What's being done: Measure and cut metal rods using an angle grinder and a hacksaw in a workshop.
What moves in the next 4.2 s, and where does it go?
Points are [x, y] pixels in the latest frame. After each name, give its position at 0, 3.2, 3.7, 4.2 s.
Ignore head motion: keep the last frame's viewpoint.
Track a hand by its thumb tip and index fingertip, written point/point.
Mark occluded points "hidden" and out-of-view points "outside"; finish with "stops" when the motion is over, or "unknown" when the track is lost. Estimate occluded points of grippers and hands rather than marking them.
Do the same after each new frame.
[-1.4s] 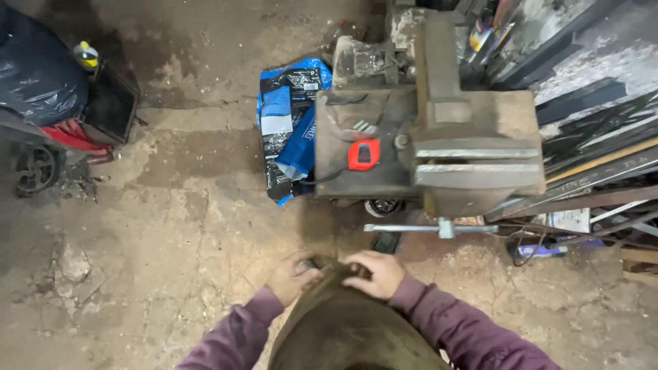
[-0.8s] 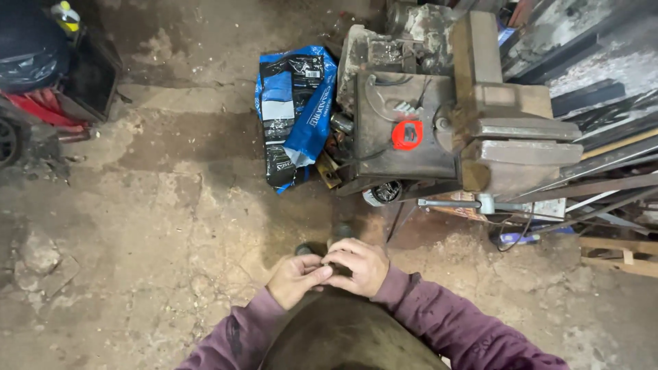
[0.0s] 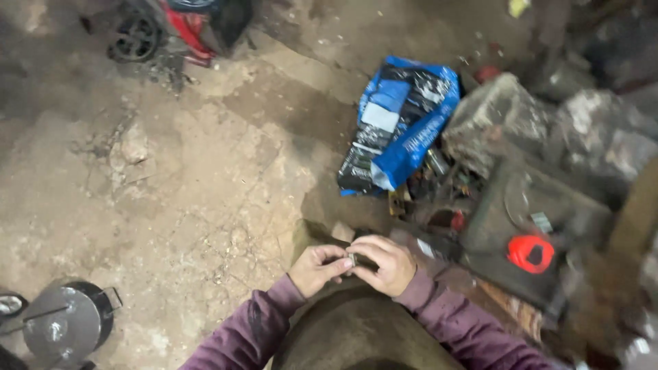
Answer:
small metal piece: [355, 260] outside outside outside
right hand: [352, 269]/[352, 250] outside outside outside

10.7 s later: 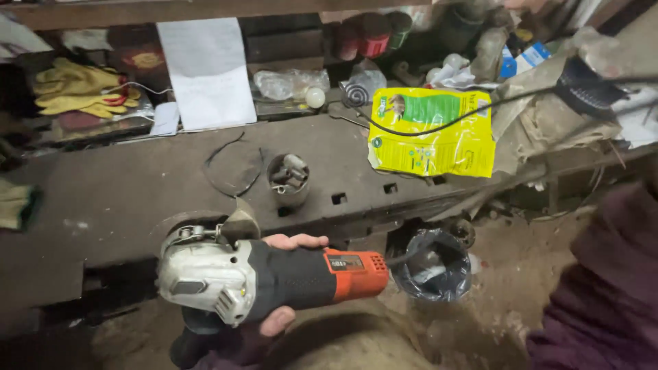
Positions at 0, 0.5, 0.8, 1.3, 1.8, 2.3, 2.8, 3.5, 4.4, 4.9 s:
orange and black angle grinder: [278, 277] [308, 344] [389, 323] [607, 354] outside outside outside outside outside outside
left hand: [295, 315]/[292, 244] outside/[331, 313] [399, 365]/[408, 326] outside/[624, 355] outside outside outside outside outside outside

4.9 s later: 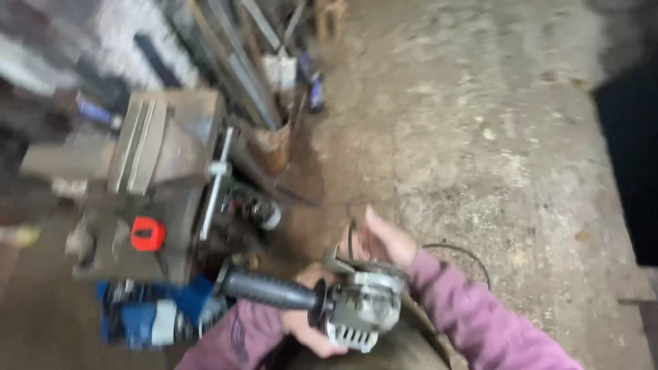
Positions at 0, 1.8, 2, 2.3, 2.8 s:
right hand: [372, 208]/[348, 234] outside outside outside outside

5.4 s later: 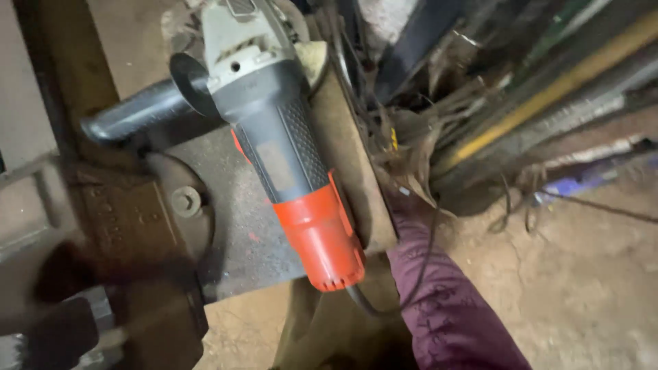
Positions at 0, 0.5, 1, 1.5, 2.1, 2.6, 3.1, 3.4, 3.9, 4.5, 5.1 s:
long metal rod: hidden hidden [361, 358] outside outside outside outside outside outside outside outside
silver vise handle: outside outside outside outside outside outside outside outside outside outside [239, 333]
right hand: [342, 219]/[346, 220] [366, 254]/[376, 250] outside outside outside unknown

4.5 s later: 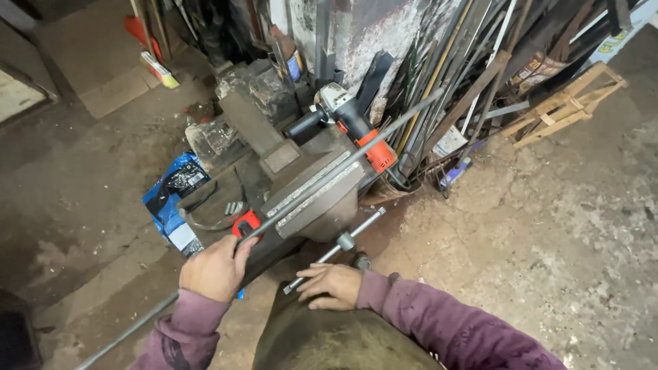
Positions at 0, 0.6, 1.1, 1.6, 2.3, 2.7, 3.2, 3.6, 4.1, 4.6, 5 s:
long metal rod: [257, 232] [258, 230] [267, 226] [261, 247] [278, 229] stops
red tape measure: [246, 225] [246, 225] [246, 225] [246, 225] [249, 229] [266, 269] [294, 302] [285, 224] [284, 208] [293, 215] [297, 218]
silver vise handle: [335, 250] [336, 249] [343, 247] [367, 237] [371, 217] stops
left hand: [253, 242]/[234, 251] [256, 236]/[240, 245] [263, 230]/[248, 241] [264, 237]/[248, 249] [254, 246]/[230, 224] [264, 288]/[256, 254] [306, 314]/[302, 269] [318, 211]/[307, 187] [316, 189]/[305, 170] [322, 189]/[310, 168] [324, 191]/[312, 167]
right hand: [315, 309]/[303, 301] [318, 266]/[324, 261] [348, 264]/[354, 252] [386, 211]/[382, 190] [367, 188]/[369, 189] [300, 280]/[307, 272] [328, 282]/[336, 283] [464, 84]/[461, 103] [443, 82]/[435, 90] [418, 129]/[413, 134] [361, 132]/[353, 123]

